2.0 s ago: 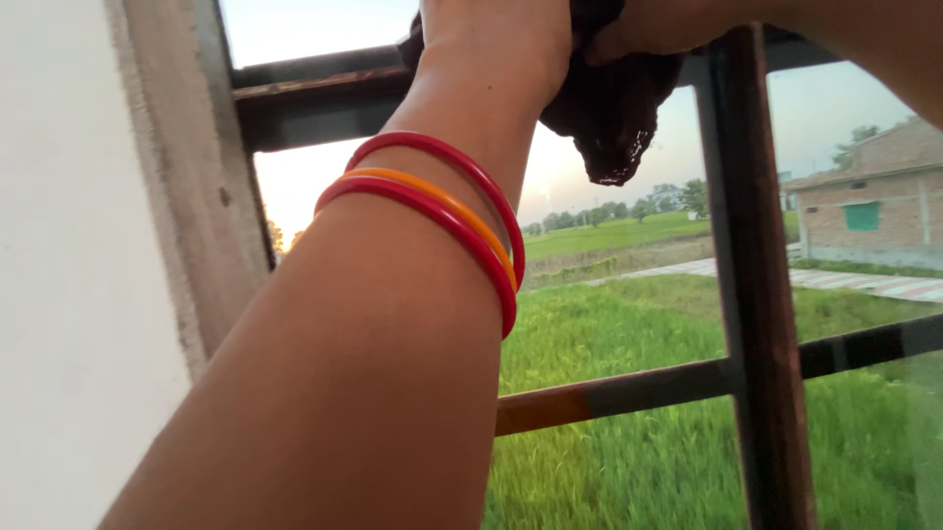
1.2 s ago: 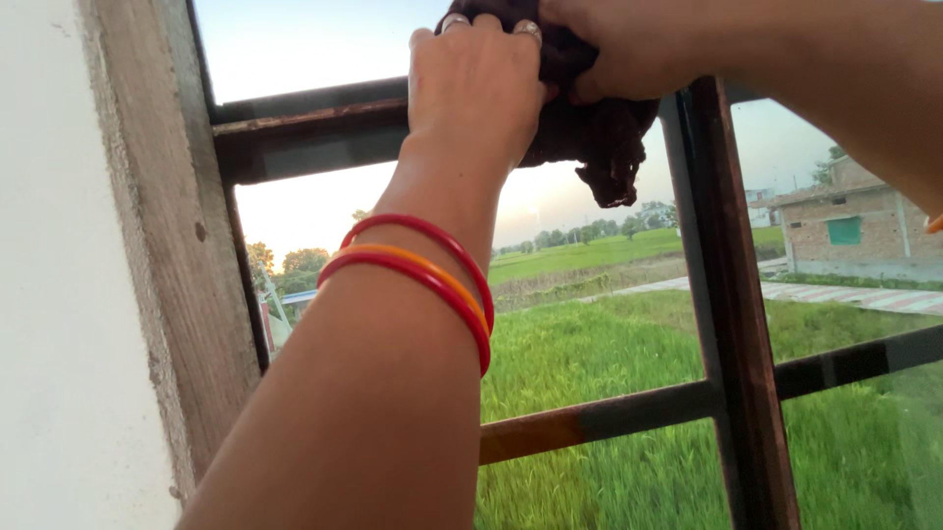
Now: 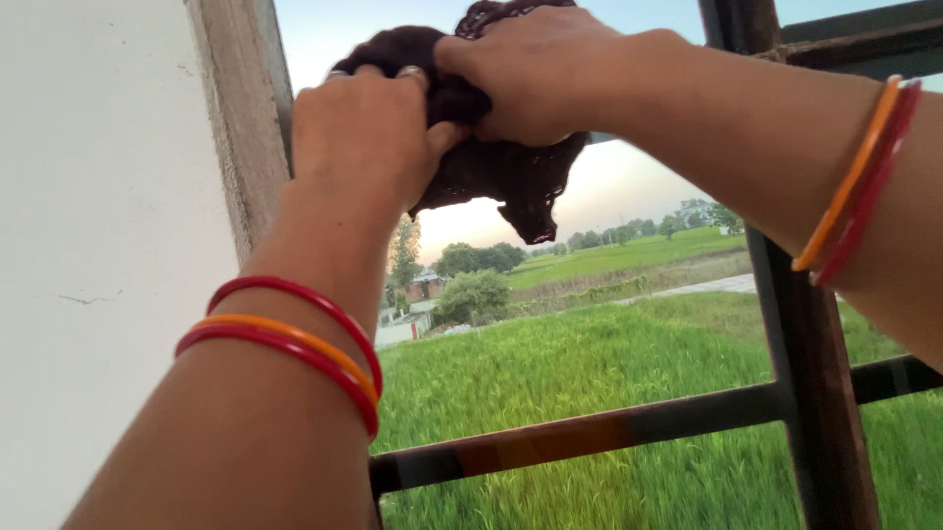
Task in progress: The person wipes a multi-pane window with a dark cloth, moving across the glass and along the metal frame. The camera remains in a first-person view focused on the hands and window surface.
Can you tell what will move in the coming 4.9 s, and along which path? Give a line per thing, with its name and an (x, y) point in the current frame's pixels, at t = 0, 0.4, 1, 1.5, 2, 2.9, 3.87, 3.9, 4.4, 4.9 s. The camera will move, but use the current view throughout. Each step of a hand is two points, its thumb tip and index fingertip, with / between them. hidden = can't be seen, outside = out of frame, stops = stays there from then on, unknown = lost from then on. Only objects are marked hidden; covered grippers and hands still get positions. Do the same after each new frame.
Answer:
dark maroon cloth: (479, 150) (476, 131) (526, 126) (613, 111) (634, 120) (598, 116) (479, 143) (475, 143) (422, 150) (436, 142)
left hand: (459, 130)/(408, 100) (454, 116)/(393, 100) (492, 114)/(461, 82) (550, 89)/(542, 71) (588, 93)/(582, 50) (560, 93)/(554, 49) (457, 125)/(426, 70) (454, 126)/(423, 70) (401, 138)/(364, 70) (410, 139)/(380, 77)
right hand: (478, 135)/(465, 70) (466, 116)/(447, 77) (535, 112)/(501, 52) (609, 98)/(587, 27) (638, 115)/(629, 29) (602, 104)/(594, 57) (490, 122)/(487, 74) (484, 124)/(483, 73) (440, 130)/(423, 73) (459, 126)/(429, 70)

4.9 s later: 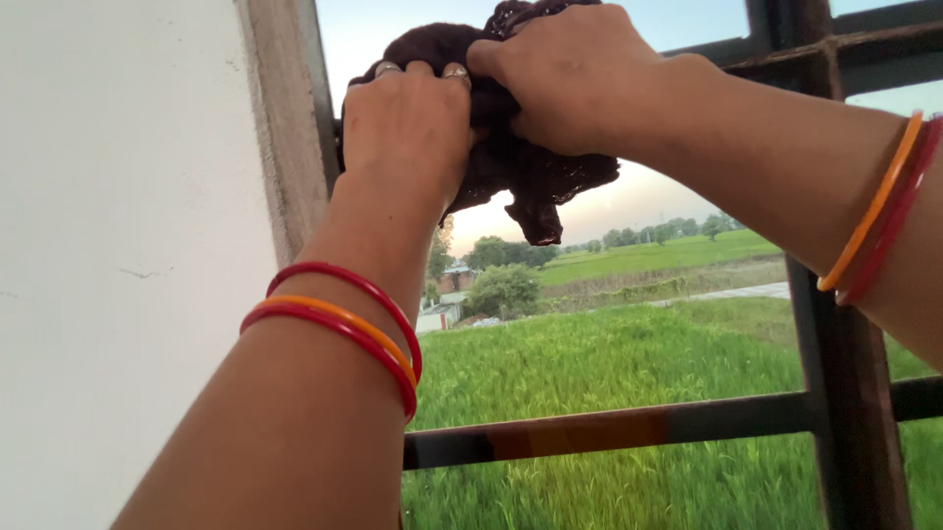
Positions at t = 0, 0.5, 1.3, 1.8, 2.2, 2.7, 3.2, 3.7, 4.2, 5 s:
dark maroon cloth: (498, 135) (556, 125) (667, 109) (679, 108) (677, 112) (681, 110) (682, 110) (683, 120) (687, 139) (693, 134)
left hand: (474, 133)/(448, 74) (529, 114)/(501, 69) (635, 95)/(617, 58) (624, 100)/(629, 51) (625, 95)/(630, 48) (629, 100)/(634, 50) (629, 102)/(633, 55) (662, 147)/(644, 84) (684, 192)/(662, 142) (692, 203)/(667, 132)
right hand: (522, 121)/(495, 67) (572, 109)/(551, 57) (687, 100)/(662, 33) (701, 93)/(680, 44) (700, 94)/(677, 46) (707, 95)/(683, 45) (710, 93)/(684, 45) (719, 154)/(707, 63) (705, 199)/(711, 110) (702, 210)/(722, 109)

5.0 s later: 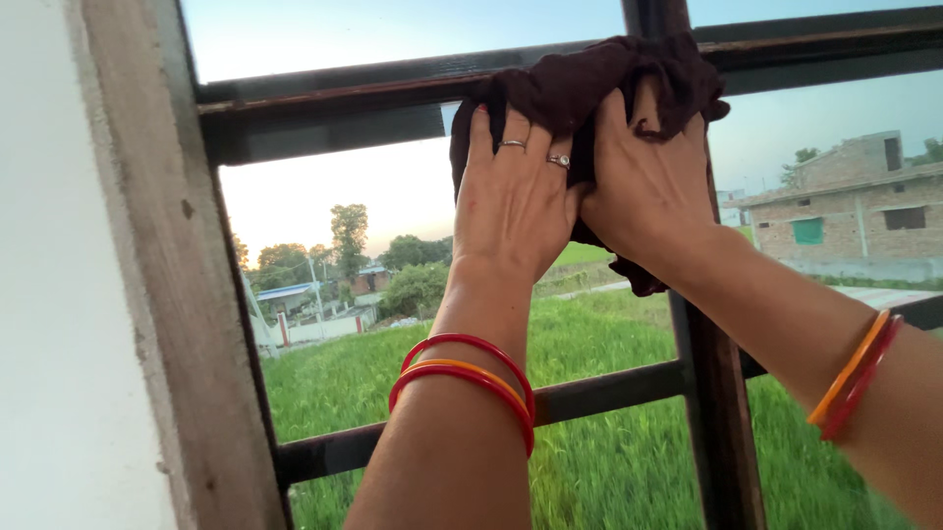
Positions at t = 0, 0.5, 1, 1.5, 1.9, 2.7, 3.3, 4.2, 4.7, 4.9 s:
dark maroon cloth: (582, 118) (514, 127) (449, 146) (404, 144) (404, 158) (407, 169) (422, 165) (440, 170) (478, 165) (492, 160)
left hand: (582, 183)/(559, 115) (523, 187)/(477, 130) (461, 191)/(402, 146) (424, 194)/(351, 160) (420, 197)/(352, 175) (431, 226)/(366, 205) (443, 221)/(374, 198) (477, 214)/(406, 186) (512, 210)/(445, 192) (525, 208)/(464, 200)
right hand: (590, 190)/(605, 95) (534, 190)/(543, 117) (485, 180)/(469, 119) (441, 187)/(423, 130) (442, 192)/(425, 135) (442, 208)/(415, 160) (454, 205)/(430, 159) (487, 207)/(462, 160) (523, 205)/(500, 156) (537, 202)/(513, 152)

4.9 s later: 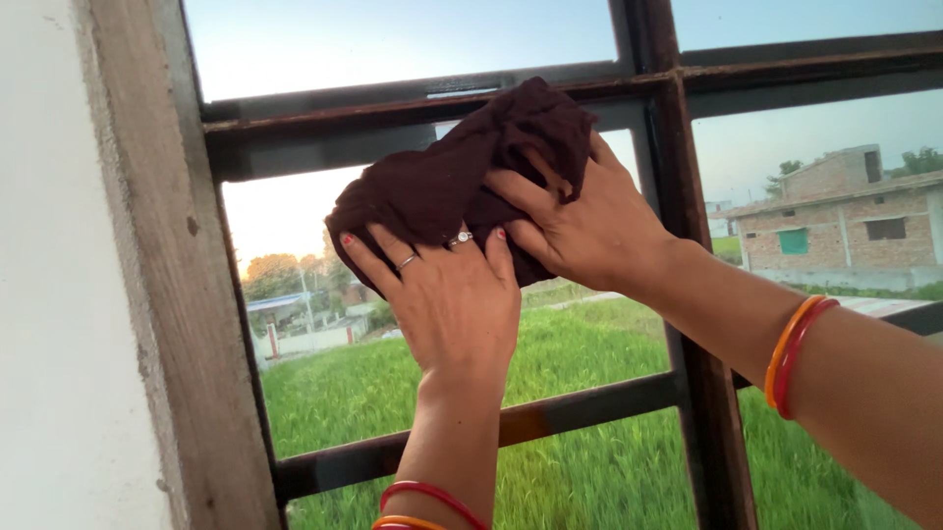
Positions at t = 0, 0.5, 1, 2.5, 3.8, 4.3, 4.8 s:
dark maroon cloth: (464, 180) (494, 169) (507, 163) (512, 195) (527, 211) (533, 203) (497, 189)
left hand: (499, 228)/(437, 220) (520, 217)/(461, 203) (526, 210)/(478, 215) (520, 228)/(478, 232) (538, 255)/(491, 254) (543, 252)/(497, 218) (507, 240)/(459, 184)
right hand: (511, 222)/(486, 171) (532, 212)/(516, 153) (542, 210)/(532, 147) (537, 231)/(531, 172) (551, 256)/(547, 192) (559, 251)/(554, 181) (524, 230)/(532, 158)

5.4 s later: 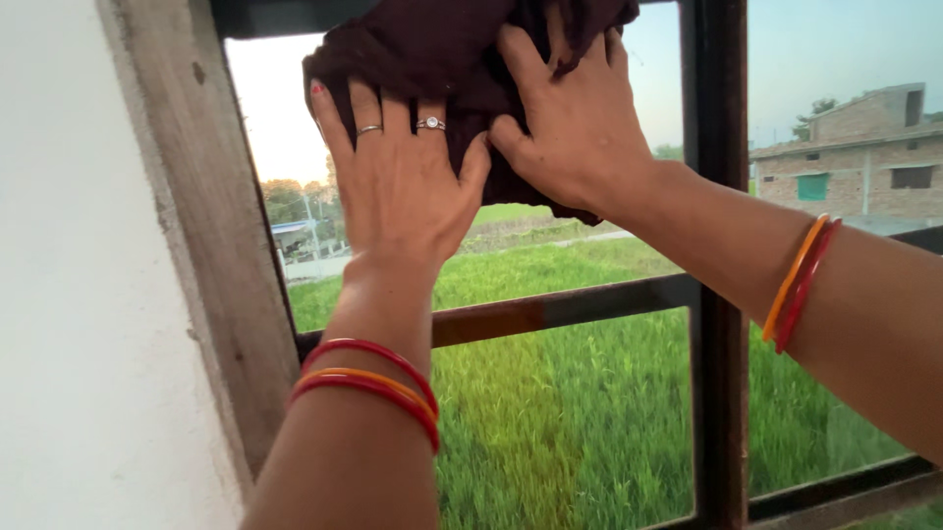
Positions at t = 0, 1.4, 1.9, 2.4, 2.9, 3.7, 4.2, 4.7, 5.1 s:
dark maroon cloth: (469, 77) (310, 124) (323, 112) (328, 96) (400, 107) (479, 108) (519, 165) (543, 252) (535, 257)
left hand: (485, 135)/(427, 75) (351, 178)/(285, 144) (352, 161)/(285, 125) (364, 132)/(298, 84) (433, 147)/(376, 95) (484, 135)/(437, 110) (515, 199)/(483, 128) (520, 215)/(496, 184) (510, 276)/(499, 213)
right hand: (503, 125)/(508, 35) (361, 158)/(336, 59) (366, 137)/(333, 49) unknown

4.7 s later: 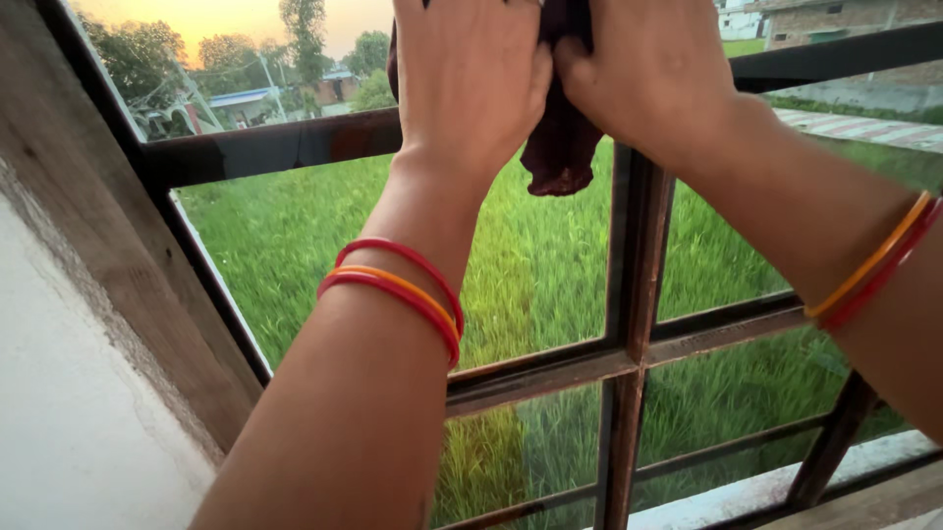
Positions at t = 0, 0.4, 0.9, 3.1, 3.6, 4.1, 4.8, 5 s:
dark maroon cloth: (560, 81) (553, 83) (506, 94) (301, 140) (269, 187) (270, 194) (355, 132) (391, 119)
left hand: (539, 39)/(516, 2) (527, 106)/(520, 33) (486, 163)/(474, 96) (309, 146)/(255, 126) (288, 199)/(230, 181) (292, 215)/(235, 199) (373, 163)/(308, 126) (404, 151)/(345, 113)
right hand: (578, 50)/(588, 10) (565, 108)/(577, 4) (510, 159)/(527, 46) (341, 139)/(359, 131) (322, 192)/(332, 166) (306, 213)/(262, 142) (397, 168)/(366, 102) (428, 157)/(407, 90)

